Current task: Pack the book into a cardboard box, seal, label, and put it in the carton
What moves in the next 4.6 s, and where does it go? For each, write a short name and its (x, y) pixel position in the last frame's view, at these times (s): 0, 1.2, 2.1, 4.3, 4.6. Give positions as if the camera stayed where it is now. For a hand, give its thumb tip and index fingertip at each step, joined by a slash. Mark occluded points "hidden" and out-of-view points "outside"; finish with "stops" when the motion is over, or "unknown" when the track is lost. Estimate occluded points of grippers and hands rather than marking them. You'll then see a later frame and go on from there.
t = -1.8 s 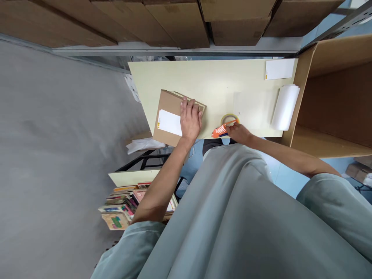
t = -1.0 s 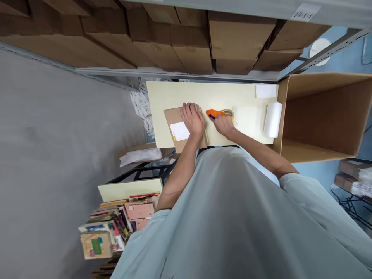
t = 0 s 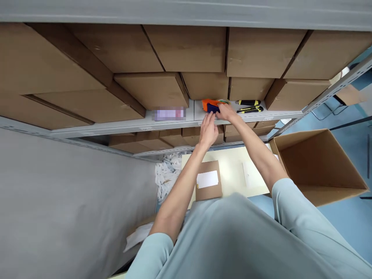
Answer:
small taped cardboard box: (208, 181) (209, 177) (210, 176) (217, 173) (221, 171)
left hand: (216, 126)/(216, 114) (222, 179)/(218, 174) (222, 180)/(217, 174) (207, 174)/(203, 169) (216, 180)/(211, 170)
right hand: (218, 113)/(218, 109) (222, 180)/(224, 179) (230, 175)/(231, 178) (235, 174)/(236, 170) (232, 174)/(234, 166)

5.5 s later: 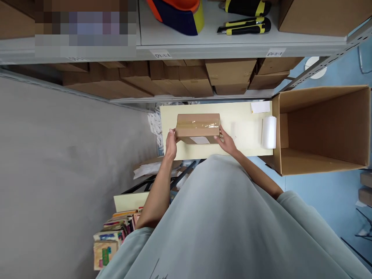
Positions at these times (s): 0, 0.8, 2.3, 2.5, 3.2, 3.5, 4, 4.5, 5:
white shipping label with yellow mark: (260, 107) (260, 107) (264, 103) (273, 99) (276, 104) (275, 104) (270, 104) (287, 106) (241, 109)
left hand: (170, 128)/(179, 128) (207, 126)/(202, 119) (255, 113)/(257, 108) (260, 113)/(265, 107) (263, 113)/(265, 108) (263, 111)/(266, 107) (256, 111)/(262, 109) (260, 112)/(263, 107) (242, 116)/(238, 124)
right hand: (215, 136)/(218, 124) (221, 125)/(220, 121) (265, 101)/(262, 103) (278, 99)/(275, 103) (283, 105)/(278, 113) (280, 106)/(276, 113) (277, 102)/(273, 108) (294, 106)/(286, 113) (235, 127)/(234, 125)

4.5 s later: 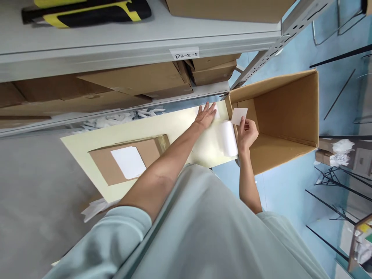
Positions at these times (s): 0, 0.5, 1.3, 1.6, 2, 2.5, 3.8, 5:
white shipping label with yellow mark: (239, 116) (173, 141) outside outside outside outside outside outside
white label backing paper: hidden hidden hidden hidden hidden hidden (13, 273) outside
left hand: (215, 119)/(219, 111) (174, 156)/(178, 158) (13, 275)/(58, 245) outside/(9, 275) outside outside outside/(47, 272) outside
right hand: (246, 117)/(241, 123) (176, 160)/(176, 157) outside/(71, 221) outside/(41, 250) outside/(50, 253) outside/(70, 245) outside/(55, 264) (28, 277)/(49, 266)

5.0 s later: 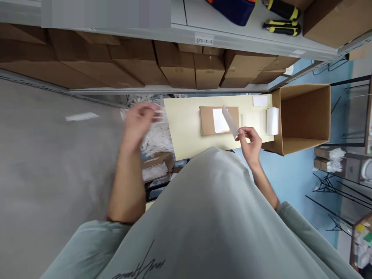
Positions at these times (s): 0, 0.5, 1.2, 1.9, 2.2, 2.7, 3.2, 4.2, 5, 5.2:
white shipping label with yellow mark: (230, 122) (230, 123) (236, 124) (224, 134) (228, 127) (223, 120) (221, 119) stops
left hand: (178, 109)/(179, 115) (229, 123)/(222, 125) (236, 125)/(228, 127) (225, 133)/(221, 130) (223, 130)/(220, 131) (218, 121)/(216, 123) (216, 122)/(214, 124) (214, 124)/(214, 125) (215, 124)/(214, 124) (214, 123)/(213, 121)
right hand: (239, 130)/(238, 133) (229, 141)/(227, 144) (243, 122)/(242, 125) (237, 139)/(235, 143) (237, 127)/(237, 130) (229, 119)/(231, 122) (228, 119)/(229, 121) (228, 120)/(228, 124) (228, 120)/(227, 123) (227, 119)/(226, 120)

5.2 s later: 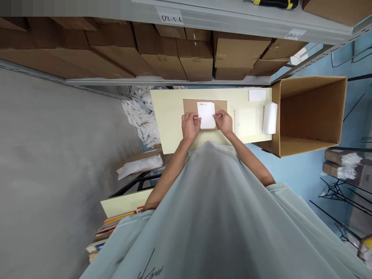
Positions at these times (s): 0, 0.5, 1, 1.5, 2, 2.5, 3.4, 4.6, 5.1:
small taped cardboard box: (205, 115) (205, 115) (205, 115) (205, 115) (205, 115) (205, 115) (205, 115) (210, 120) (216, 137)
white shipping label with yellow mark: (206, 115) (206, 116) (206, 116) (206, 114) (206, 114) (206, 115) (206, 115) (209, 110) (238, 122)
left hand: (199, 119)/(199, 117) (203, 117)/(201, 110) (208, 126)/(204, 111) (205, 117)/(204, 104) (207, 126)/(206, 108) (206, 122)/(206, 108) (203, 125)/(204, 111) (196, 128)/(192, 127) (200, 136)/(197, 139)
right hand: (214, 115)/(214, 116) (211, 115)/(211, 109) (209, 124)/(211, 112) (208, 117)/(211, 105) (207, 120)/(210, 105) (212, 122)/(213, 111) (210, 119)/(213, 108) (230, 119)/(228, 113) (235, 131)/(231, 134)

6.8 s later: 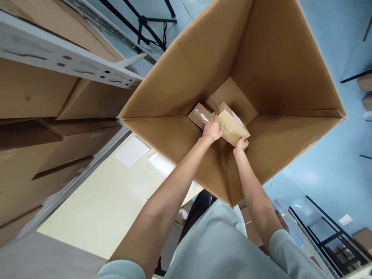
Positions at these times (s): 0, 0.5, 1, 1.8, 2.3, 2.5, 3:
small taped cardboard box: (231, 126) (202, 118) (197, 120) hidden hidden hidden hidden
white shipping label with yellow mark: (237, 119) (206, 112) (201, 116) hidden hidden hidden hidden
left hand: (221, 129)/(218, 115) (194, 119)/(188, 113) (209, 135)/(208, 131) outside outside outside outside

